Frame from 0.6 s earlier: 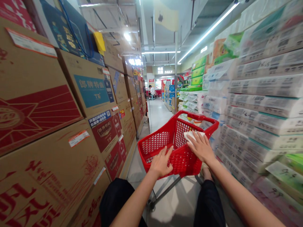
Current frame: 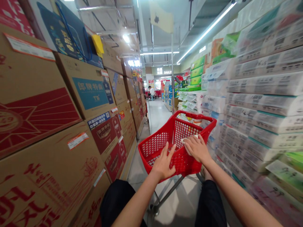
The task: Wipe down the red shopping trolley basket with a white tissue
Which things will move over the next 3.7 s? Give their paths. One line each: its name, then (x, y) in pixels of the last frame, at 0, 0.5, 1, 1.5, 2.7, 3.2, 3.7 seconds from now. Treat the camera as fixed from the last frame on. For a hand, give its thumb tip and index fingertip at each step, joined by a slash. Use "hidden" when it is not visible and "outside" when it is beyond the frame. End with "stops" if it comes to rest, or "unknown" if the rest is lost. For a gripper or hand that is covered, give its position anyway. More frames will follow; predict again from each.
white tissue: (190, 141) (179, 150) (178, 149) (189, 145) (184, 151) (185, 149) (187, 145)
left hand: (173, 168)/(174, 145) (171, 164)/(171, 143) (170, 163)/(166, 144) (180, 168)/(174, 147) (183, 176)/(174, 150) (181, 175)/(174, 150) (181, 181)/(174, 153)
right hand: (186, 145)/(183, 140) (179, 155)/(173, 148) (173, 156)/(170, 150) (186, 151)/(182, 147) (185, 161)/(178, 153) (183, 159)/(177, 152) (189, 152)/(183, 147)

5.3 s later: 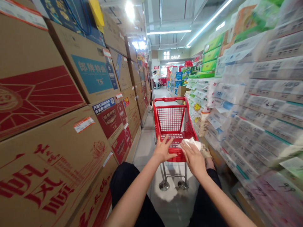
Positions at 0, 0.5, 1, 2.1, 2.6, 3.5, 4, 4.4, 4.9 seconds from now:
white tissue: (190, 144) (199, 138) (194, 145) (189, 144) (188, 147) (183, 153) (181, 152) (175, 149) (169, 147)
left hand: (177, 156)/(173, 139) (179, 156)/(176, 143) (178, 157)/(176, 144) (185, 145)/(182, 136) (184, 146)/(186, 138) (193, 162)/(195, 149) (188, 160)/(195, 150) (184, 158)/(188, 148) (174, 157)/(179, 146)
right hand: (184, 152)/(180, 144) (200, 150)/(199, 139) (188, 155)/(183, 144) (197, 142)/(193, 138) (190, 144)/(192, 133) (198, 142)/(197, 149) (197, 146)/(193, 148) (195, 147)/(193, 137) (193, 146)/(197, 137)

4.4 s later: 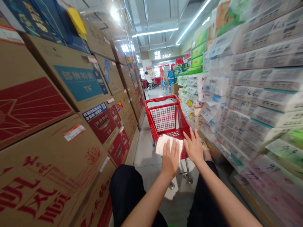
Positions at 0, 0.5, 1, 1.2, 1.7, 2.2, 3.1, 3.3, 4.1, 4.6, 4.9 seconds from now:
red shopping trolley: (168, 129) (167, 129) (168, 129) (167, 128) (168, 128) (169, 128) (172, 128) stops
white tissue: (168, 146) (162, 144) (165, 145) (166, 145) (164, 141) (169, 140) (182, 143) (175, 138) (171, 137) (166, 133) (180, 145)
left hand: (177, 153)/(179, 143) (167, 153)/(171, 142) (169, 155)/(176, 144) (174, 154)/(176, 142) (166, 153)/(173, 145) (169, 152)/(176, 141) (183, 157)/(190, 144) (174, 148)/(181, 137) (176, 149)/(179, 136) (170, 145)/(174, 133) (187, 158)/(190, 144)
right hand: (186, 141)/(184, 132) (185, 141)/(188, 132) (188, 141)/(189, 131) (187, 141)/(187, 131) (191, 140)/(189, 130) (194, 138)/(190, 129) (193, 142)/(193, 130) (195, 143)/(194, 131) (197, 144)/(195, 132) (198, 144)/(195, 133) (195, 145)/(193, 132)

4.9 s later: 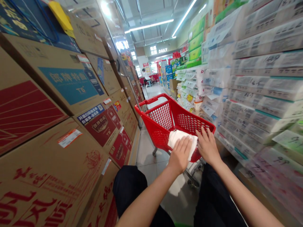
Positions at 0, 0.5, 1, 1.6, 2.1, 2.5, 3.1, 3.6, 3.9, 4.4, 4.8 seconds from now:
red shopping trolley: (174, 127) (173, 127) (170, 129) stops
white tissue: (182, 143) (166, 132) (178, 138) (168, 135) (166, 134) (180, 140) (180, 141) (169, 136) (184, 142) (186, 143) (179, 140)
left hand: (190, 156)/(192, 141) (170, 140)/(174, 130) (180, 147)/(186, 136) (168, 143)/(175, 134) (166, 142)/(172, 132) (186, 148)/(190, 137) (185, 147)/(188, 137) (177, 143)/(179, 133) (186, 150)/(192, 140) (194, 151)/(198, 140) (187, 147)/(191, 138)

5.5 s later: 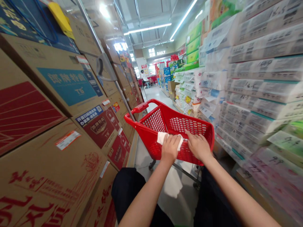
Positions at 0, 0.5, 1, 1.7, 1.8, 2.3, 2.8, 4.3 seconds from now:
white tissue: (169, 140) (151, 132) (144, 130) (157, 136) (167, 139) (164, 135) (169, 136) (171, 144)
left hand: (177, 145)/(181, 137) (157, 143)/(163, 131) (149, 140)/(155, 128) (164, 144)/(168, 133) (171, 148)/(176, 136) (172, 147)/(175, 133) (173, 146)/(178, 134) (173, 155)/(179, 141)
right hand: (189, 140)/(187, 131) (185, 139)/(183, 128) (185, 139)/(185, 129) (184, 139)/(184, 129) (184, 139)/(184, 129) (191, 141)/(190, 136) (198, 140)/(195, 131) (189, 151)/(185, 139)

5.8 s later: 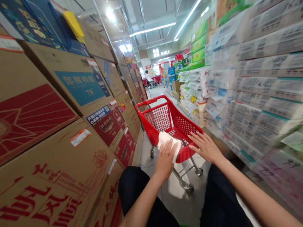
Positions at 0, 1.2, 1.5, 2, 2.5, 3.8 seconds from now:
white tissue: (169, 144) (166, 149) (156, 145) (162, 146) (159, 148) (183, 146)
left hand: (169, 160)/(177, 145) (172, 158)/(178, 146) (162, 152)/(164, 142) (174, 152)/(174, 140) (162, 155)/(166, 142) (166, 152)/(165, 140)
right hand: (189, 149)/(187, 137) (185, 165)/(181, 146) (182, 169)/(177, 149) (187, 162)/(182, 146) (189, 164)/(183, 145) (188, 156)/(178, 147)

